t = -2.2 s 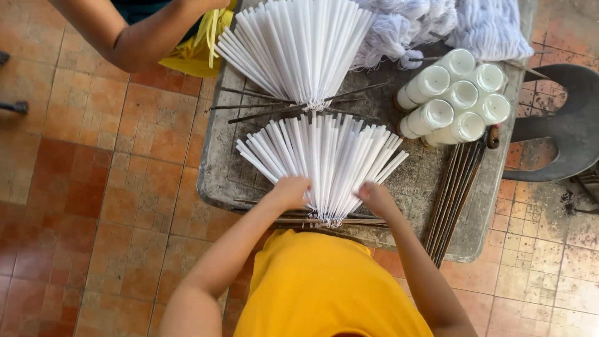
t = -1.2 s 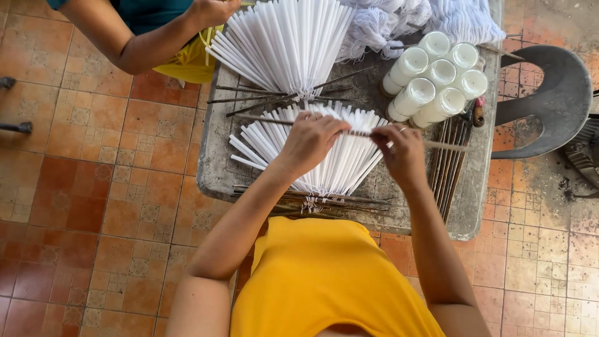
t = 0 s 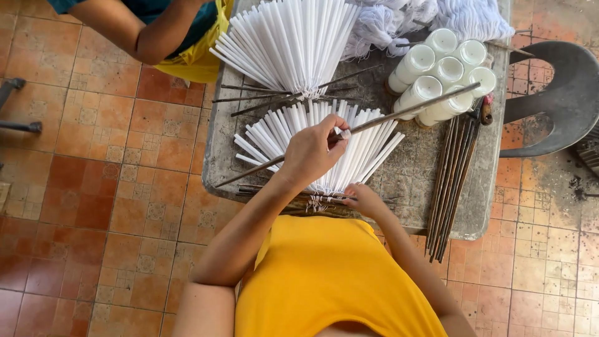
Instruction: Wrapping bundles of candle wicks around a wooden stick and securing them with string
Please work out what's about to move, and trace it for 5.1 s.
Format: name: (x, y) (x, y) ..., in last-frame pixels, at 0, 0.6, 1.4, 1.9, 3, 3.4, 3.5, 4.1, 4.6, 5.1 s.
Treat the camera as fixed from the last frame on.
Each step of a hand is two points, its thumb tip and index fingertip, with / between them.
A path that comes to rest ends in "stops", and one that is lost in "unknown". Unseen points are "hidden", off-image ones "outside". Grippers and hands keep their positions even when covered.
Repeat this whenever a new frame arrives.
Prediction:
wooden stick with white candles: (346, 134) (352, 140) (320, 148) (285, 108) (272, 106) (294, 124) (298, 130) (326, 125) (349, 112) (351, 117)
wooden stick with white candles: (318, 195) (317, 194) (367, 60) (416, 141) (408, 171) (422, 158) (420, 152) (425, 133) (396, 141) (396, 150)
left hand: (343, 142)/(345, 128) (343, 147)/(346, 132) (311, 145)/(306, 94) (287, 107)/(279, 86) (271, 95)/(276, 91) (272, 98)/(303, 109) (271, 101)/(306, 114) (328, 124)/(346, 104) (342, 98)/(367, 87) (343, 108)/(368, 98)
right hand: (344, 201)/(345, 193) (337, 201)/(343, 195) (403, 111)/(407, 108) (424, 158)/(432, 165) (393, 176)/(391, 164) (417, 164)/(402, 151) (424, 158)/(408, 145) (428, 144)/(425, 134) (406, 154)/(416, 145) (332, 144)/(333, 130)

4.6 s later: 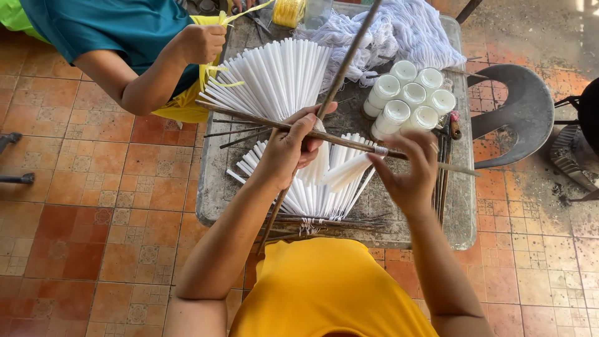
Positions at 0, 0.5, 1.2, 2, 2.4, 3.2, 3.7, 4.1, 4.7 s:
wooden stick with white candles: (316, 124) (318, 128) (314, 121) (277, 156) (281, 132) (290, 160) (295, 162) (296, 160) (341, 159)
wooden stick with white candles: (360, 147) (362, 155) (360, 139) (406, 117) (335, 117) (375, 121) (396, 120) (387, 133) (299, 116)
left hand: (311, 116)/(332, 105) (313, 124)/(334, 114) (307, 143)/(309, 138) (282, 157)/(282, 158) (289, 136)/(288, 132) (293, 168)/(291, 158) (287, 166)/(288, 160) (290, 164)/(290, 158) (338, 172)/(339, 166)
right hand: (374, 160)/(382, 151) (313, 162)/(313, 149) (391, 148)/(395, 143) (422, 125)/(429, 123) (369, 161)/(370, 157) (406, 136)/(408, 129) (430, 126)/(434, 121) (421, 134)/(419, 129) (352, 167)/(351, 159)

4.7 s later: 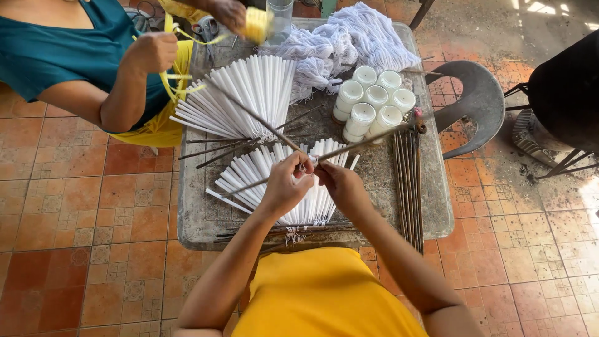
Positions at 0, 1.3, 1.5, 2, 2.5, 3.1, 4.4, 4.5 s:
wooden stick with white candles: (311, 163) (370, 138) (372, 136) (347, 143) (293, 148) (274, 171) (280, 184) (275, 179)
wooden stick with white candles: (267, 126) (415, 191) (414, 187) hidden hidden hidden hidden hidden
wooden stick with white candles: hidden hidden hidden hidden (305, 193) (278, 205) (338, 106) (332, 108)
left hand: (310, 176)/(310, 169) (341, 165)/(352, 166) (342, 163)/(353, 164) (322, 169)/(333, 170) (262, 181)/(269, 189) (250, 194)/(255, 202) (258, 194)/(257, 181) (256, 190)/(256, 185)
right hand: (323, 170)/(321, 162) (407, 211)/(426, 210) (403, 204)/(422, 197) (352, 202)/(357, 196) (312, 230)/(314, 224) (314, 224)/(321, 213) (377, 100)/(381, 102) (373, 108)/(373, 107)

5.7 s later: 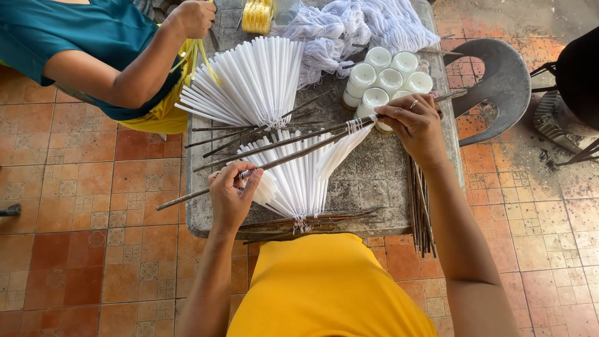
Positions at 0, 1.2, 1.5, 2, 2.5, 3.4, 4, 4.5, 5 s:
wooden stick with white candles: (270, 166) (328, 157) (349, 163) (327, 143) (310, 145) (198, 149) (239, 155) (227, 153) (215, 123)
wooden stick with white candles: (342, 127) (292, 125) (405, 157) (463, 173) hidden hidden hidden hidden hidden
wooden stick with white candles: hidden hidden hidden hidden hidden (289, 190) (290, 188) (294, 196) (289, 203)
left hand: (259, 168)/(253, 167) (310, 186)/(315, 181) (322, 188)/(326, 185) (317, 173)/(320, 171) (308, 174)/(320, 166) (205, 189)/(217, 168) (230, 194)/(244, 175) (224, 193)/(236, 174) (216, 153)/(231, 141)
right hand: (380, 116)/(379, 112) (345, 173)/(340, 165) (426, 186)/(423, 182) (442, 221)/(445, 213) (341, 212)/(339, 206) (330, 201)/(331, 198) (324, 199)/(327, 197) (329, 200)/(330, 196) (338, 190)/(339, 187)

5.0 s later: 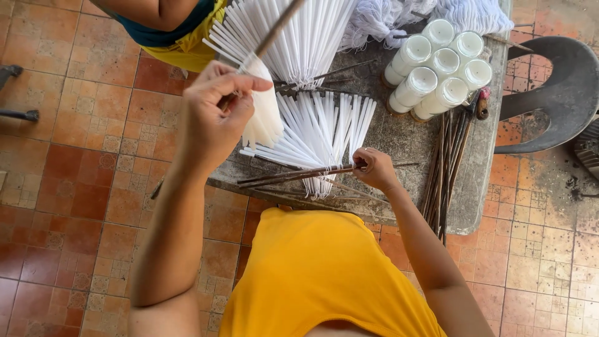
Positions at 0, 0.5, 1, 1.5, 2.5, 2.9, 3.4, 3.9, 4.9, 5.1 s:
wooden stick with white candles: (248, 64) (269, 87) (304, 85) (474, 91) (466, 69) (468, 67) (454, 72) stops
wooden stick with white candles: (314, 171) (318, 170) (327, 164) hidden hidden hidden (326, 174) (323, 177) (321, 130) (320, 114)
pair of wooden sticks with white candles: (326, 173) (330, 173) (329, 179) hidden hidden hidden (349, 180) (348, 179) (337, 156) (339, 144)
left hand: (245, 97)/(265, 87) (266, 113)/(274, 107) (304, 95)/(309, 73) (490, 86)/(486, 82) (470, 68)/(473, 63) (462, 68)/(475, 57) (317, 176)/(315, 169) (315, 178)/(298, 176) (288, 139)/(271, 153) (287, 127)/(269, 142)
right hand: (356, 168)/(359, 165) (355, 171)/(357, 166) (356, 187)/(357, 181) (409, 138)/(436, 116) (416, 141)/(443, 128) (418, 140)/(444, 130) (348, 196)/(349, 194) (338, 186)/(348, 187) (358, 149)/(353, 150) (365, 135)/(360, 137)

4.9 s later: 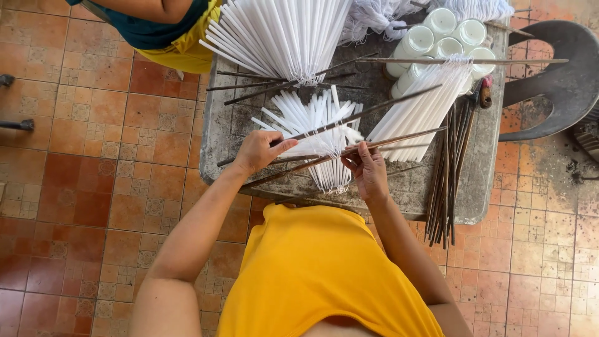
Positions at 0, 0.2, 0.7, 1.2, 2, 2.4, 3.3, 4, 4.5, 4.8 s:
wooden stick with white candles: (328, 127) (327, 112) (312, 21) (321, 35) (318, 189) hidden hidden hidden hidden hidden
pair of wooden sticks with white candles: (344, 154) (347, 142) (375, 146) (406, 149) (398, 142) (376, 130) (348, 107) (364, 129) (345, 84) (341, 77)
left hand: (295, 139)/(277, 153) (294, 126)/(276, 143) (294, 47)/(270, 66) (281, 60)/(242, 75) (302, 194)/(296, 193) (352, 169)/(359, 158) (321, 119)/(316, 116) (338, 125)/(333, 125) (336, 118)/(346, 112) (350, 115)/(342, 116)
right hand: (365, 145)/(359, 146) (372, 131)/(367, 134) (418, 128)/(411, 132) (470, 140)/(446, 145) (481, 131)/(454, 133) (427, 121)/(405, 126) (339, 186)/(354, 169) (366, 139)/(373, 135) (349, 140)/(345, 139) (369, 138)/(372, 125)

